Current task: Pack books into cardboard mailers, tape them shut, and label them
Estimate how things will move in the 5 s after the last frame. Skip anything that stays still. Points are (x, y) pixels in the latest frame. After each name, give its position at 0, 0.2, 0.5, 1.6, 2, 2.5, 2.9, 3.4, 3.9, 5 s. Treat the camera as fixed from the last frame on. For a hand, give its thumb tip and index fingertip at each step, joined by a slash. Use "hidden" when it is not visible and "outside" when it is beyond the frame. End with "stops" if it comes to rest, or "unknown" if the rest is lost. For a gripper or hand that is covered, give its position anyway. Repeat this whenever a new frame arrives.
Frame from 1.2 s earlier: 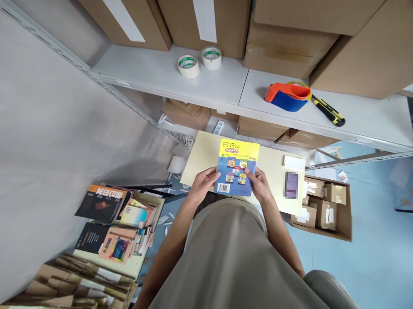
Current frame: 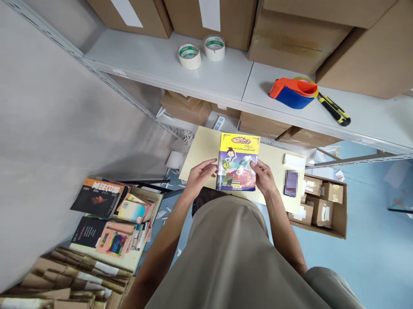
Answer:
yellow and purple cartoon book: (237, 162) (235, 164) (233, 163) (229, 176) (225, 173) (223, 173) (243, 176) (218, 166) (204, 166) (205, 150)
left hand: (216, 167)/(216, 160) (218, 170)/(218, 164) (219, 171)/(216, 166) (212, 182)/(214, 171) (214, 174)/(211, 178) (211, 177)/(213, 171) (238, 200)/(249, 194) (214, 162)/(212, 158) (206, 167)/(206, 166) (179, 160)/(181, 159)
right hand: (251, 162)/(244, 160) (249, 164)/(241, 162) (245, 167)/(240, 163) (246, 178)/(243, 167) (243, 172)/(241, 177) (237, 176)/(236, 175) unknown

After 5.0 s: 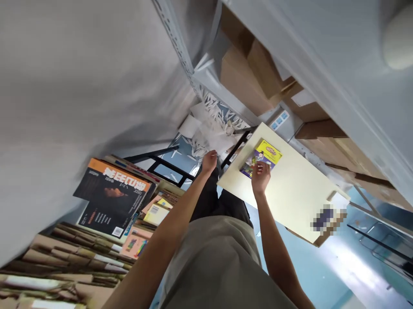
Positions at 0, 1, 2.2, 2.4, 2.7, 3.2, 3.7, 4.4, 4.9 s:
translucent white foam wrapping sheet: (218, 142) (211, 138) (214, 140) (211, 137) (208, 138) (200, 139) (193, 163) (334, 226) (292, 200)
right hand: (256, 164)/(255, 163) (216, 136)/(216, 137) (220, 138)/(220, 139) (218, 136)/(220, 135) (212, 131)/(217, 128) (207, 134)/(212, 136) (238, 184)/(233, 165) outside/(411, 245) (359, 237)/(354, 219)

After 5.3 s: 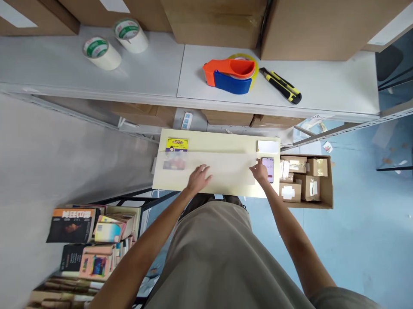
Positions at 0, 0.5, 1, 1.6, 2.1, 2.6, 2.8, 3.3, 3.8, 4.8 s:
yellow and purple cartoon book: (176, 154) (176, 154) (176, 154) (179, 156) (174, 139) (213, 169) (229, 177) (224, 170) stops
translucent white foam wrapping sheet: (216, 170) (215, 172) (220, 176) (220, 176) (220, 176) (220, 176) (220, 176) (220, 176) (228, 174) (221, 173)
left hand: (211, 177)/(210, 168) (190, 177)/(190, 167) (179, 172)/(183, 164) (174, 149)/(169, 147) (167, 135)/(164, 134) (205, 158)/(203, 159) (222, 167)/(218, 169) (219, 164)/(215, 162) (216, 164)/(214, 161) unknown
right hand: (251, 168)/(256, 160) (250, 169)/(259, 157) (191, 173)/(191, 175) (183, 173)/(187, 179) (183, 172)/(185, 178) (226, 170)/(224, 175) (237, 177)/(238, 180) (236, 173)/(235, 174) (251, 174)/(250, 176) (214, 174)/(214, 175)

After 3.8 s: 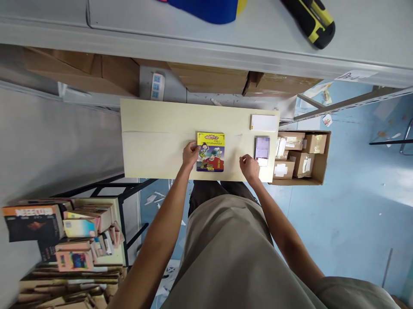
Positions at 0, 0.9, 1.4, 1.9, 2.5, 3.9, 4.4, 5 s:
yellow and purple cartoon book: (210, 152) (210, 152) (210, 152) (208, 151) (207, 150) (183, 155) (177, 155) (177, 155)
translucent white foam wrapping sheet: (216, 156) (208, 156) (209, 156) (208, 156) (209, 154) (183, 159) (177, 159) (177, 159)
right hand: (242, 158)/(241, 160) (197, 159)/(198, 160) (214, 151)/(216, 149) (211, 149)/(216, 153) (211, 149)/(216, 154) (185, 140)/(182, 133) (195, 157)/(194, 145) (286, 41)/(295, 8)

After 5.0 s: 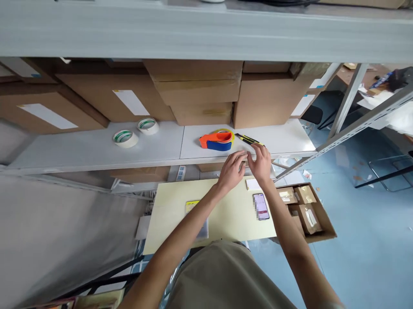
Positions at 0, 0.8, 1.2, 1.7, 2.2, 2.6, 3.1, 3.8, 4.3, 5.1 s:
yellow and black utility knife: (248, 140) (257, 152) (217, 218) (189, 215) (184, 214) (183, 214) (181, 228) (189, 239) (231, 191) (250, 140)
left hand: (243, 164)/(249, 156) (191, 213)/(191, 207) (185, 225)/(188, 216) (179, 221)/(186, 210) (179, 219)/(186, 208) (179, 219)/(186, 208) (178, 219)/(185, 209) (179, 222)/(185, 208) (213, 201)/(218, 200) (218, 196)/(222, 194)
right hand: (249, 153)/(249, 145) (259, 163)/(259, 153) (218, 227)/(216, 219) (188, 224)/(192, 212) (186, 222)/(188, 208) (185, 222)/(186, 207) (184, 237)/(186, 223) (192, 248)/(193, 233) (230, 197)/(234, 189) (253, 148)/(255, 141)

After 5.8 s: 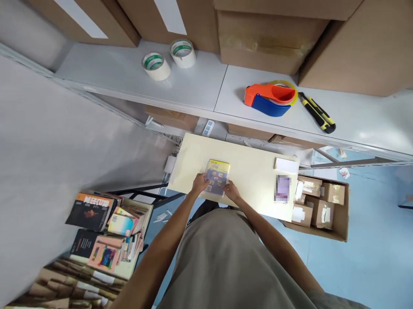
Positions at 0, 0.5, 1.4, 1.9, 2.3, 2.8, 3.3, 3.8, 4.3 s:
yellow and purple cartoon book: (216, 178) (215, 180) (224, 168) (222, 171) (222, 171) (221, 170) (218, 169) (196, 171) (190, 155)
translucent white foam wrapping sheet: (216, 180) (214, 182) (221, 169) (222, 170) (224, 173) (223, 173) (218, 169) (196, 173) (190, 157)
left hand: (208, 180)/(207, 175) (213, 179)/(213, 178) (218, 170)/(220, 164) (225, 185)/(227, 171) (214, 167)/(210, 156) (209, 169)/(210, 159) (223, 187)/(221, 165) (188, 180)/(194, 168) (184, 162)/(187, 154)
right hand: (224, 186)/(226, 181) (213, 178)/(217, 179) (230, 170)/(235, 166) (226, 170)/(227, 181) (241, 167)/(234, 171) (242, 169)/(232, 173) (223, 170)/(220, 176) (210, 176)/(214, 172) unknown

